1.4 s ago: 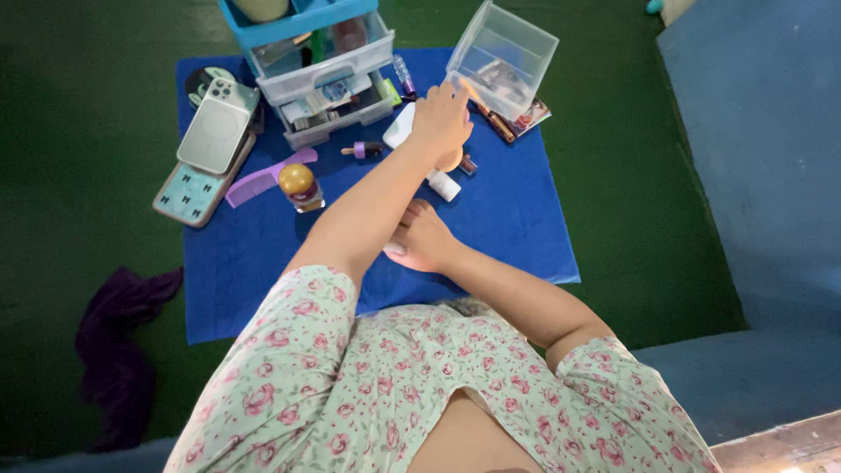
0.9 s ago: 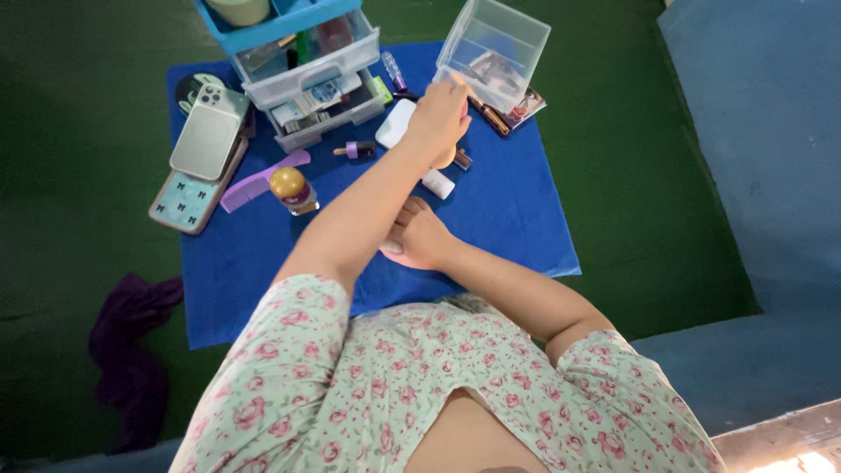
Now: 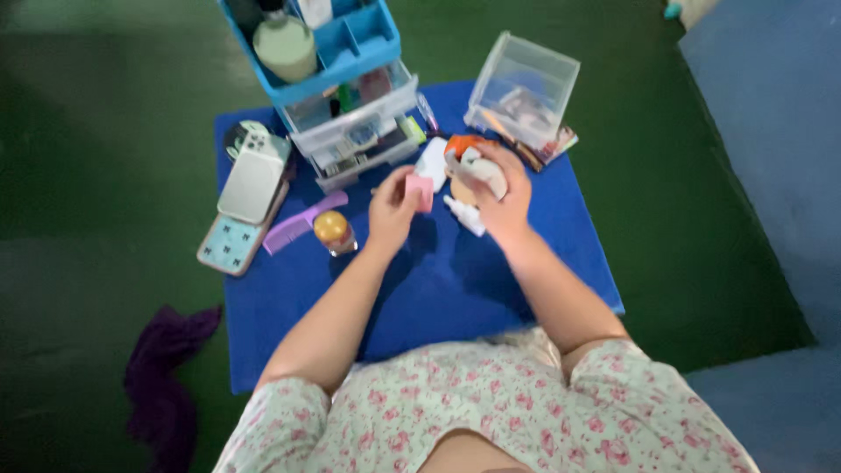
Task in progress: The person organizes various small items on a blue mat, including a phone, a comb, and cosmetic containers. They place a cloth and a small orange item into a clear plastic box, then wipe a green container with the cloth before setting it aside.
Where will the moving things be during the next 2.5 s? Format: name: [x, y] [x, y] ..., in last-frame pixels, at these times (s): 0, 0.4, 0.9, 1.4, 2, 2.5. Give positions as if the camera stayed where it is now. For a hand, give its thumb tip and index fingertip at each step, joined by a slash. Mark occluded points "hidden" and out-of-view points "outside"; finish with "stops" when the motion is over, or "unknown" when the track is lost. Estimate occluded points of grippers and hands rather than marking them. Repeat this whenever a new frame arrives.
small pink container: [419, 192] [410, 207] [413, 211] [417, 202] [421, 210] [415, 202]
orange and white cloth: [474, 163] [429, 196] [430, 189] [438, 180] stops
left hand: [417, 190]/[414, 173] [413, 200]/[395, 171] [423, 207]/[409, 176] [424, 204]/[411, 174] [431, 219]/[415, 180] [436, 213]/[408, 177]
right hand: [470, 187]/[475, 159] [431, 230]/[431, 190] [433, 211]/[429, 182] [439, 208]/[438, 175] [444, 205]/[440, 178] [440, 210]/[438, 179]

